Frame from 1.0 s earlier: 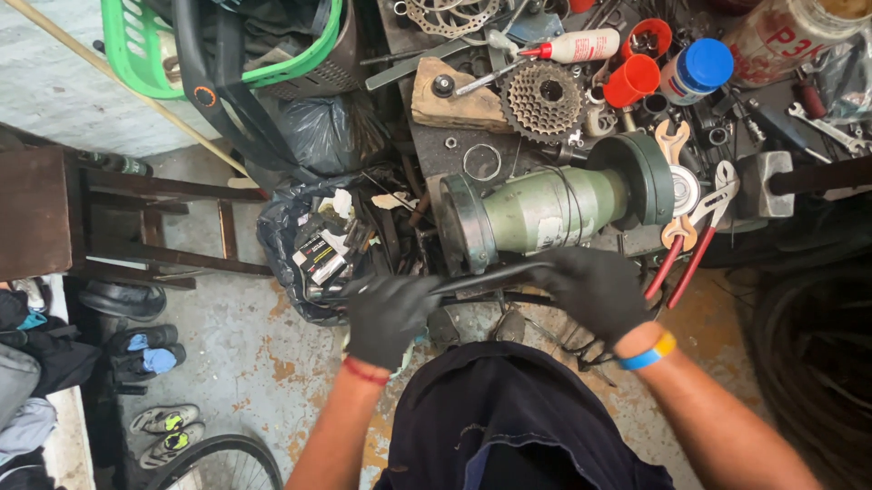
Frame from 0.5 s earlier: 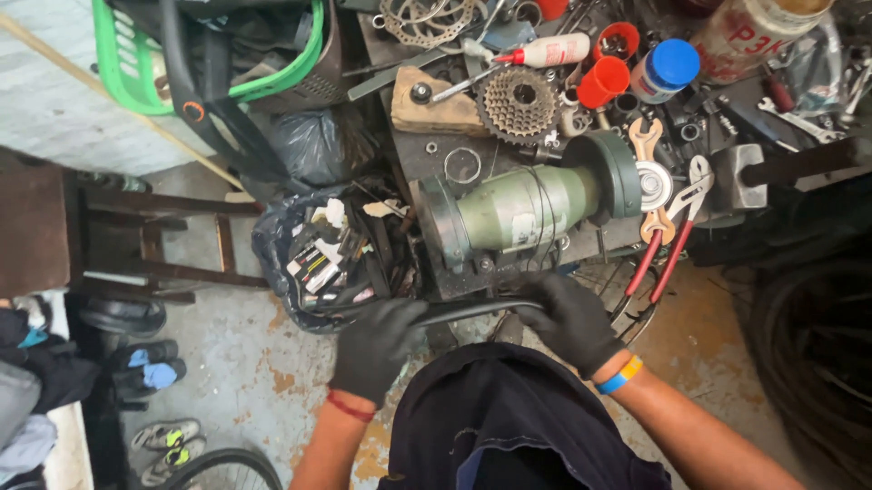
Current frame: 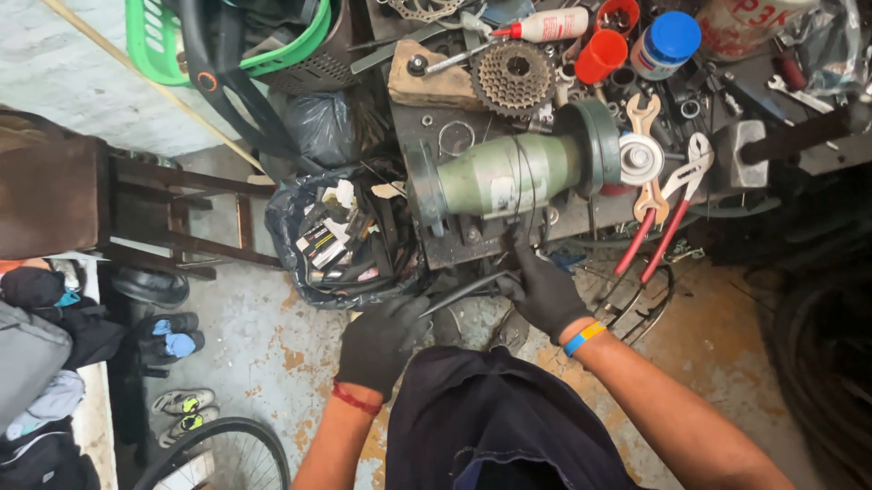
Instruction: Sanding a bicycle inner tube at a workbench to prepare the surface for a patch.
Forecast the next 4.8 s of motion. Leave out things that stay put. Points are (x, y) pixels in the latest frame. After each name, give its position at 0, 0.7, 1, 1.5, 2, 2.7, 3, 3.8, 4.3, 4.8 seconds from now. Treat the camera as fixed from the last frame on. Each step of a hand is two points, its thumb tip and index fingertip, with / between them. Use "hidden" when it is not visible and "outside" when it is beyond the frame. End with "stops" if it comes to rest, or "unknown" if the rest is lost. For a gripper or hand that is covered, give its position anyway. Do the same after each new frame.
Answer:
black bicycle inner tube: (466, 290) outside outside outside outside outside outside outside outside outside
left hand: (423, 321)/(426, 298) (358, 434)/(398, 403) outside/(412, 486) outside outside outside outside outside outside outside
right hand: (498, 282)/(516, 230) outside/(516, 483) outside outside outside outside outside outside outside outside

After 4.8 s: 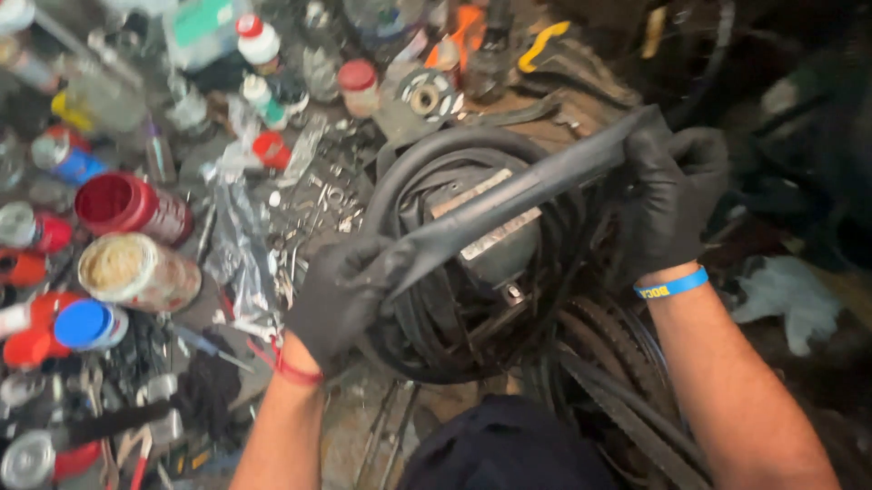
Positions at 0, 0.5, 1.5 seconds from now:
black bicycle inner tube: (511, 199) (485, 230) (488, 213)
left hand: (406, 248)/(404, 278) (409, 262)/(414, 268) (469, 314)/(470, 296)
right hand: (644, 126)/(665, 169) (554, 191)/(542, 186) (628, 217)/(604, 210)

